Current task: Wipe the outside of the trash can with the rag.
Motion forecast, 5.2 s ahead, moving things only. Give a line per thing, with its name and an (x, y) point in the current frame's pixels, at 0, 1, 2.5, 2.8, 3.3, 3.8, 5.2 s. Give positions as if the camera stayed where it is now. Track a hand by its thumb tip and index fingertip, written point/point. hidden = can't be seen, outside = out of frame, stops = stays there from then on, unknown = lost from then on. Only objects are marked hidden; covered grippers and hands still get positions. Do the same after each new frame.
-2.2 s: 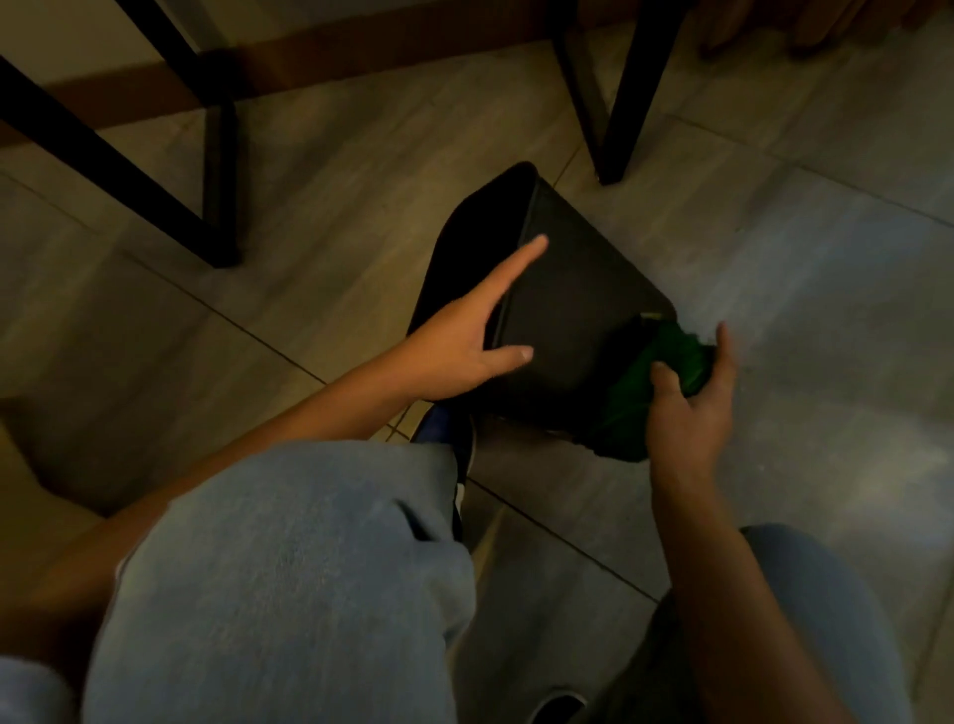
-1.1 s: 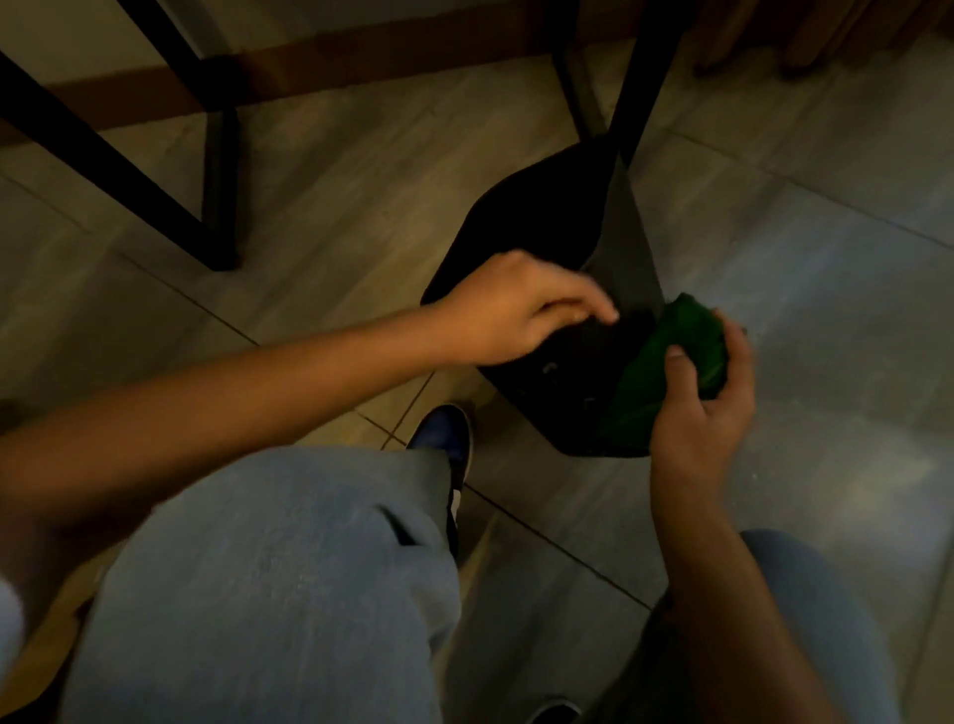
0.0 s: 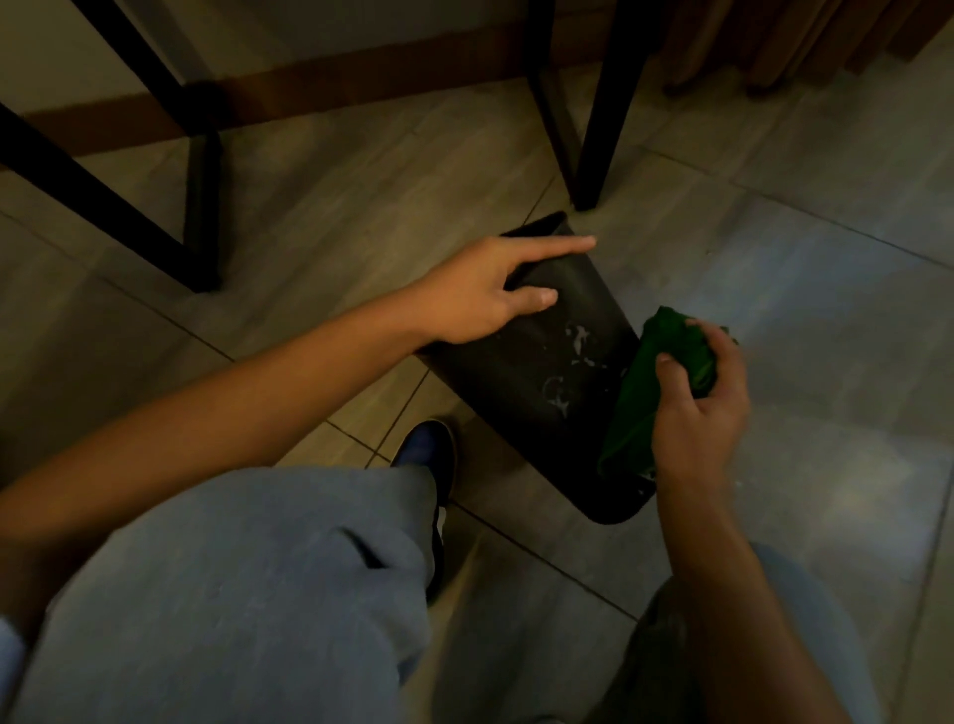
black plastic trash can: (544, 366) (530, 364) (537, 361) (533, 354) (533, 340) (524, 340) (522, 337)
green rag: (656, 385) (663, 397) (580, 332) (529, 321) (661, 381) (639, 383) (652, 363)
left hand: (548, 292)/(583, 237) (480, 312)/(487, 252) (480, 278)/(482, 247) (450, 289)/(445, 248) (448, 278)/(437, 234) (448, 276)/(438, 232) (439, 274)/(421, 235)
right hand: (669, 356)/(694, 324) (686, 361)/(708, 346) (557, 327)/(598, 287) (492, 352)/(520, 310) (659, 368)/(700, 339) (664, 344)/(713, 330) (665, 346)/(709, 331)

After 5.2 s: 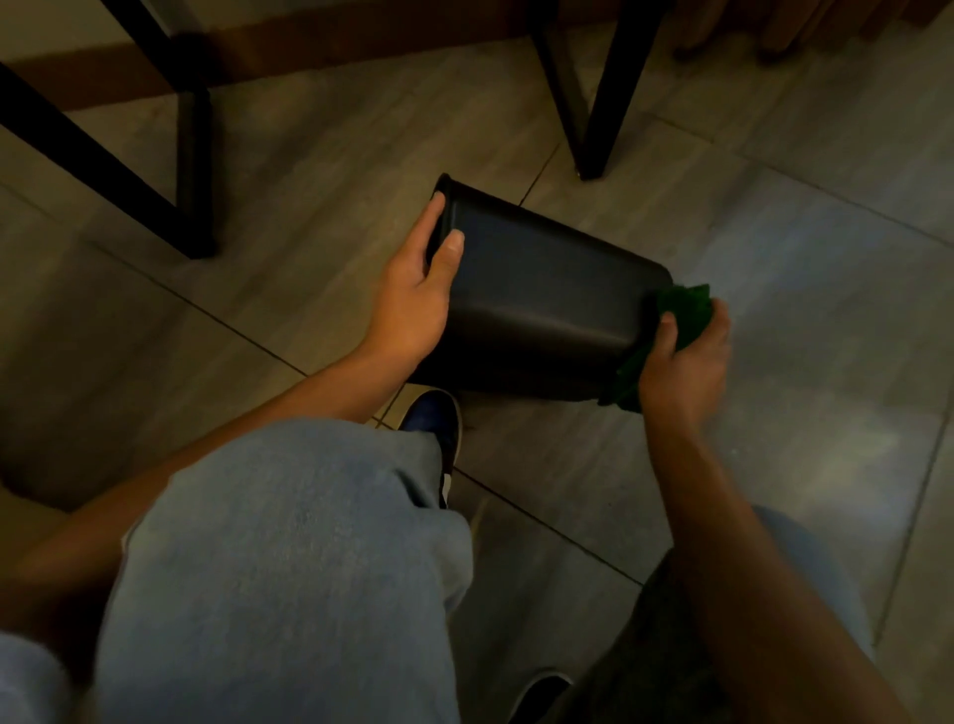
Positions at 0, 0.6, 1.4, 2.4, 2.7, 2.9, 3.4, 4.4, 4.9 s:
black plastic trash can: (537, 303) (524, 297) (524, 300) (512, 249) (523, 261) (524, 254) (550, 279) (534, 248) (536, 247)
green rag: (660, 333) (600, 311) (646, 344) (632, 326) (645, 304) (649, 270) (714, 285) (689, 239) (688, 227)
left hand: (455, 237)/(436, 198) (463, 233)/(418, 211) (469, 232)/(432, 194) (536, 308)/(552, 216) (551, 335)/(579, 251) (569, 342)/(596, 255) (457, 288)/(463, 201) (436, 298)/(414, 222) (438, 295)/(415, 225)
right hand: (675, 316)/(717, 301) (569, 341)/(618, 295) (645, 335)/(687, 312) (648, 282)/(669, 248) (656, 247)/(685, 219) (615, 214)/(707, 194) (668, 268)/(738, 219) (677, 239)/(679, 187) (674, 226)/(692, 168)

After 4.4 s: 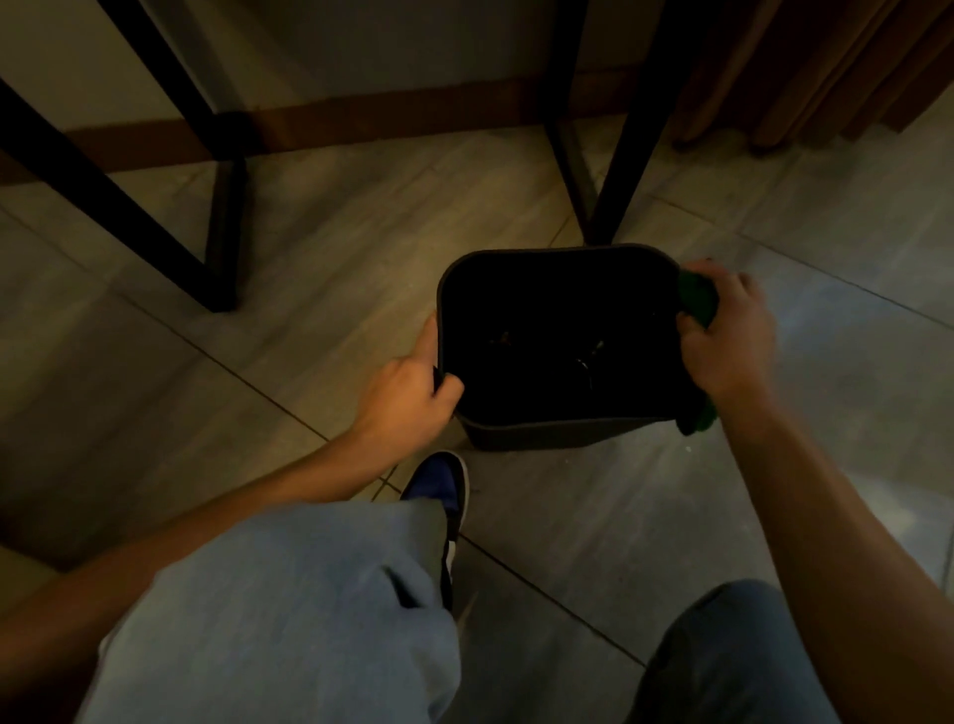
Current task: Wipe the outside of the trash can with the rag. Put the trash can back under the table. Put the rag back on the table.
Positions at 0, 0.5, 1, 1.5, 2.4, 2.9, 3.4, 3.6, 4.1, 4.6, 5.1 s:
black plastic trash can: (560, 343) (560, 346) (567, 382) stops
green rag: (698, 321) (697, 310) (661, 280) (576, 341) outside hidden hidden hidden hidden hidden hidden
left hand: (454, 369)/(436, 296) (456, 365)/(436, 299) (524, 290)/(509, 220) (569, 333)/(579, 274) unknown
right hand: (686, 321)/(687, 273) (683, 308)/(699, 257) (650, 274)/(676, 194) (600, 291)/(630, 235) outside unknown

